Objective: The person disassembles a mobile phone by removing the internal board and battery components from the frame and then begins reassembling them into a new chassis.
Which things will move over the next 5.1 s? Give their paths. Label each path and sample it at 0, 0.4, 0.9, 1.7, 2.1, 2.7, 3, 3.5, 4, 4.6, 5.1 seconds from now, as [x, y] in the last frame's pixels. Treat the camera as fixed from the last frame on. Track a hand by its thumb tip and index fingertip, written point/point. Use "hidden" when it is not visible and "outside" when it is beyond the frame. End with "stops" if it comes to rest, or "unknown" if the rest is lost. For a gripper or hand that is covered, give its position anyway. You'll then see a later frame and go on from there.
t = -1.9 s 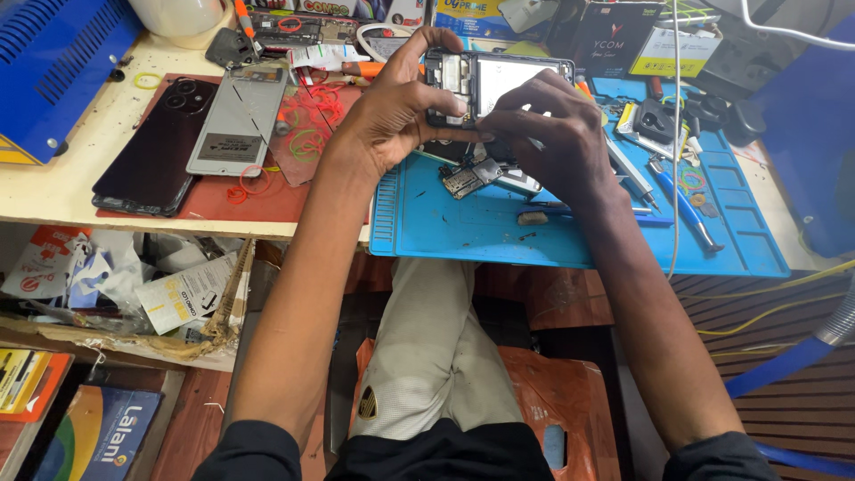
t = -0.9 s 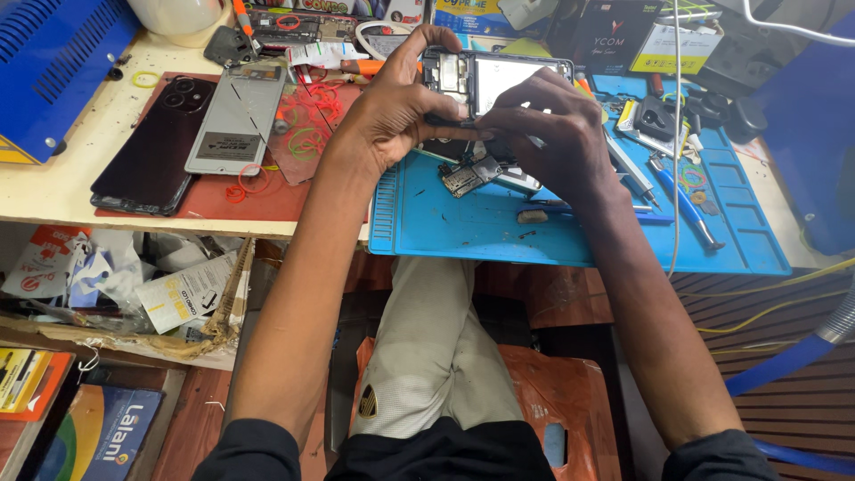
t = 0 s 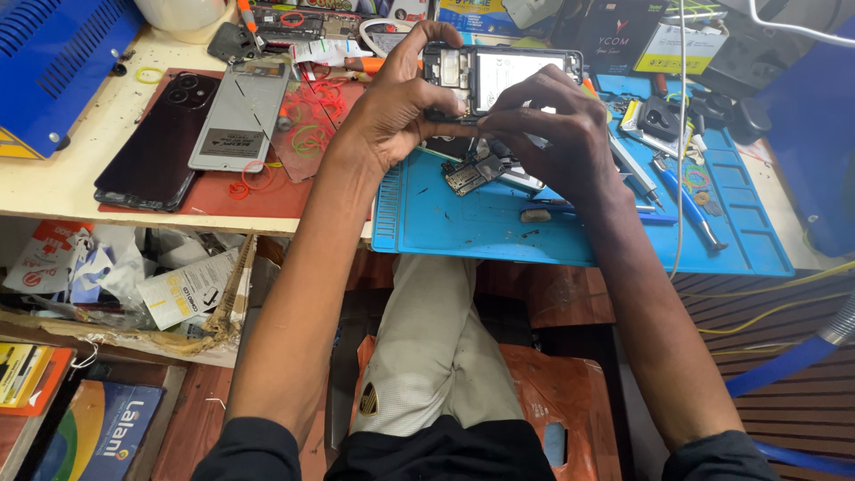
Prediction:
left hand: [461, 107]/[459, 41] [459, 110]/[457, 42] [463, 108]/[455, 45] [466, 108]/[455, 45] [463, 108]/[456, 43] [466, 105]/[453, 46] [472, 105]/[461, 44] [470, 105]/[465, 41] [464, 101]/[471, 40] [465, 108]/[478, 43] [463, 107]/[480, 43]
right hand: [489, 128]/[485, 124] [489, 126]/[485, 122] [490, 130]/[480, 128] [489, 130]/[482, 120] [486, 135]/[482, 120] [478, 131]/[484, 110] [482, 127]/[487, 113] [483, 130]/[484, 112] [469, 146]/[482, 114] [470, 148]/[477, 113] [489, 126]/[487, 111]

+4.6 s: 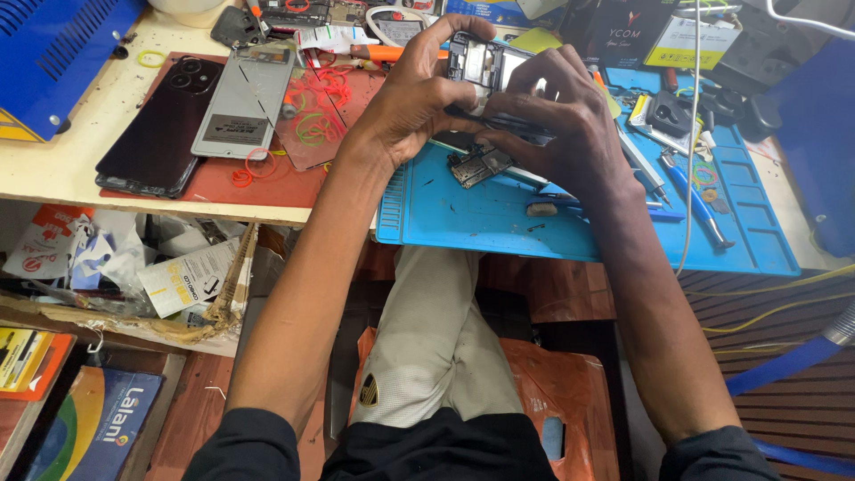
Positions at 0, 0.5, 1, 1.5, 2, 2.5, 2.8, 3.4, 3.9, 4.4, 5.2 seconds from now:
phone frame with white battery: [518, 86] [516, 87] [514, 93] [516, 112] [509, 118] [471, 108] [452, 104] [452, 109] [472, 133] [477, 140] [484, 143]
phone motherboard: [480, 164] [480, 164] [480, 164] [480, 164] [480, 164] [496, 145] [506, 133] [526, 108] [544, 93] [541, 82] [520, 85]
left hand: [475, 101]/[489, 35] [473, 100]/[491, 35] [470, 96]/[492, 32] [463, 75]/[472, 39] [483, 104]/[467, 34] [449, 76]/[452, 56] [432, 66]/[425, 65] [434, 73]/[431, 73] [459, 103]/[469, 86] [473, 112]/[482, 85] [481, 106]/[477, 70]
right hand: [479, 143]/[487, 106] [500, 119]/[497, 104] [531, 88]/[520, 90] [532, 95]/[528, 63] [528, 101]/[538, 65] [539, 84]/[540, 71] [504, 160]/[501, 134] [544, 104]/[548, 91] [562, 86]/[561, 75] [520, 85]/[519, 62] [486, 93]/[485, 82]

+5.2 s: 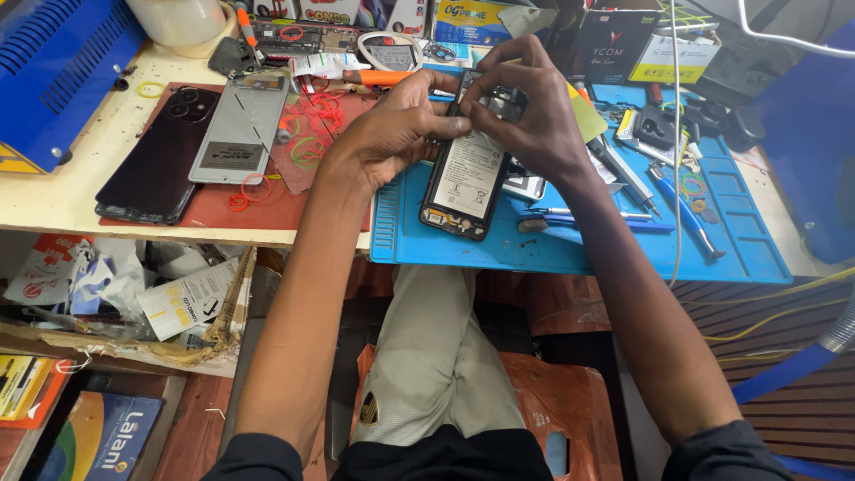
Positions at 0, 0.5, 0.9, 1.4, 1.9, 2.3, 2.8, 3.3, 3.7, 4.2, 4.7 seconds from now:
phone frame with white battery: [473, 158] [483, 151] [482, 150] [483, 150] [483, 150] [483, 151] [486, 151] [489, 153] [490, 152] [486, 155] [485, 163]
left hand: [468, 123]/[465, 88] [465, 94]/[466, 93] [462, 91]/[473, 94] [461, 91]/[468, 98] [463, 90]/[470, 97] [462, 92]/[467, 100] [463, 92]/[468, 99] [473, 118]/[476, 90] [479, 125]/[479, 78] stops
right hand: [473, 109]/[472, 99] [486, 103]/[490, 89] [493, 102]/[487, 84] [489, 102]/[488, 81] [485, 104]/[488, 83] [481, 107]/[496, 78] [480, 108]/[511, 46] [490, 106]/[503, 52] [494, 105]/[509, 38] [493, 108]/[500, 41] [486, 109]/[496, 51]

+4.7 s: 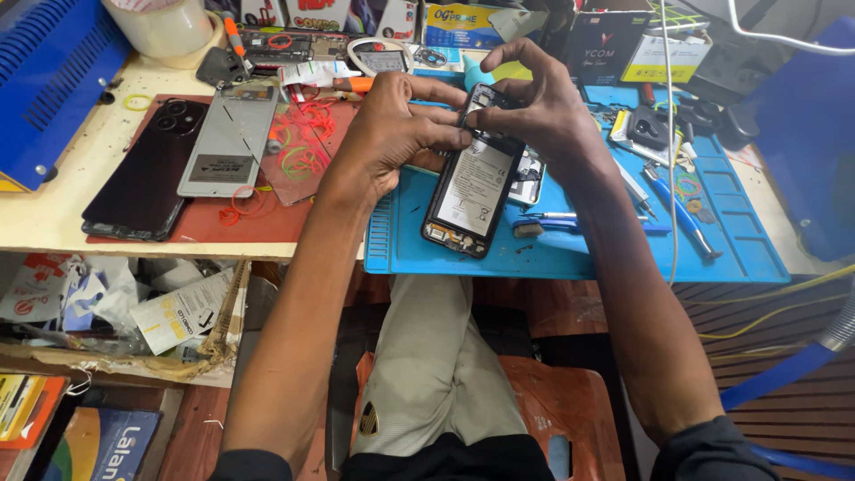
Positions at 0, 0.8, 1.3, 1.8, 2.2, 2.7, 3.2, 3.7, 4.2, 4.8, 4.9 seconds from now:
phone frame with white battery: [476, 174] [418, 143] [436, 162] [448, 168] [449, 167] [445, 168] [412, 155] [391, 153] [387, 148] [388, 153] [387, 156]
phone motherboard: hidden [500, 161] [492, 156] [529, 93] [493, 62] [507, 68] [493, 134] [493, 145] [479, 151] [468, 149] [465, 148]
left hand: [468, 140]/[469, 102] [407, 107]/[411, 70] [423, 131]/[425, 82] [438, 136]/[439, 88] [439, 137]/[438, 89] [434, 138]/[433, 92] [399, 121]/[404, 85] [384, 110]/[382, 81] [382, 104]/[371, 75] [385, 110]/[376, 81] [385, 111]/[379, 84]
right hand: [475, 120]/[483, 64] [501, 112]/[490, 86] [511, 178]/[504, 119] [541, 104]/[542, 69] [510, 73]/[513, 37] [523, 69]/[527, 42] [508, 125]/[504, 104] [504, 123]/[502, 107] [501, 133]/[502, 121] [489, 176]/[483, 118] [483, 168]/[481, 118]

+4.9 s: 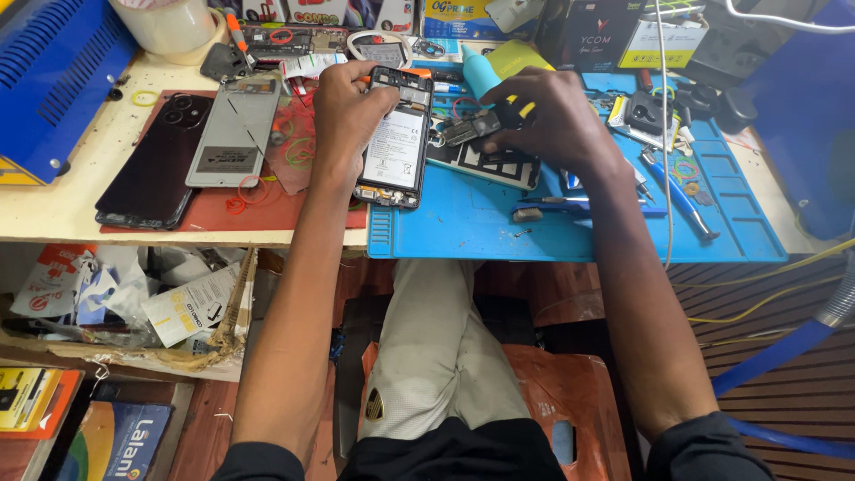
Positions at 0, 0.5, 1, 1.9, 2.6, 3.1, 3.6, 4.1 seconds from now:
phone frame with white battery: [394, 139] [399, 143] [404, 147] [410, 141] [377, 121] [354, 133] [365, 137] [393, 141]
phone motherboard: [470, 128] [458, 133] [458, 133] [474, 120] [455, 107] [466, 98] [455, 104] [491, 115]
black motherboard cover plate: [494, 144] hidden hidden [523, 133] [490, 100] [493, 86] [482, 93] [515, 76]
left hand: [391, 94]/[385, 67] [398, 98]/[392, 67] [405, 102]/[408, 74] [411, 100]/[414, 68] [369, 83]/[380, 73] [349, 93]/[357, 89] [360, 97]/[374, 88] [396, 97]/[404, 83]
right hand: [488, 148]/[486, 98] [504, 167]/[492, 139] [493, 134]/[484, 119] [510, 130]/[494, 118] [503, 100]/[476, 89] [516, 80]/[502, 69] [502, 88]/[496, 74] [531, 77]/[529, 75]

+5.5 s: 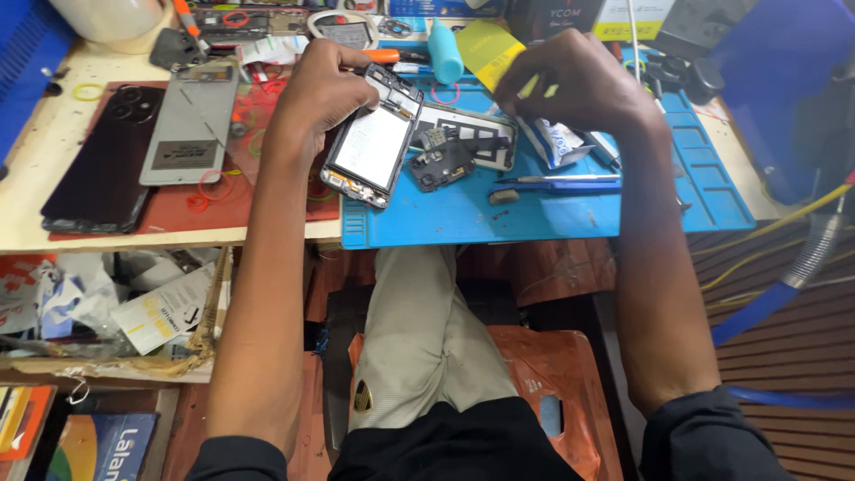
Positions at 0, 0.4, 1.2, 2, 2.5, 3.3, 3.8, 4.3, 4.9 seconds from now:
phone frame with white battery: [371, 138] [383, 136] [395, 143] [390, 105] [356, 178] stops
phone motherboard: [434, 138] [434, 138] [434, 138] [434, 138] [423, 137] [409, 137] [415, 156] [412, 169] [410, 175]
phone back housing with camera holes: [464, 138] [464, 138] [464, 138] [464, 138] [464, 138] [464, 138] [456, 121] [462, 118] [466, 110]
narrow black speaker module: [484, 143] [484, 143] [484, 143] [484, 143] [484, 143] [480, 114] [472, 160] stops
blue and white glue tube: [556, 140] [547, 120] [518, 101] hidden hidden hidden hidden hidden hidden
blue cleaning brush: [548, 191] [548, 191] [591, 152] [583, 151] stops
left hand: [372, 100]/[375, 71] [389, 104]/[372, 74] [409, 94]/[391, 60] [384, 115]/[370, 87] [479, 138]/[455, 93] [404, 149]/[420, 130] [397, 166]/[424, 148] [392, 184]/[426, 158] [388, 159]/[389, 104]
right hand: [516, 108]/[500, 93] [571, 162]/[551, 131] [531, 122]/[525, 109] [512, 94]/[505, 96] [497, 93]/[481, 82] [507, 114]/[490, 102] [510, 100]/[509, 83] [519, 107]/[516, 78] [537, 82]/[535, 55]

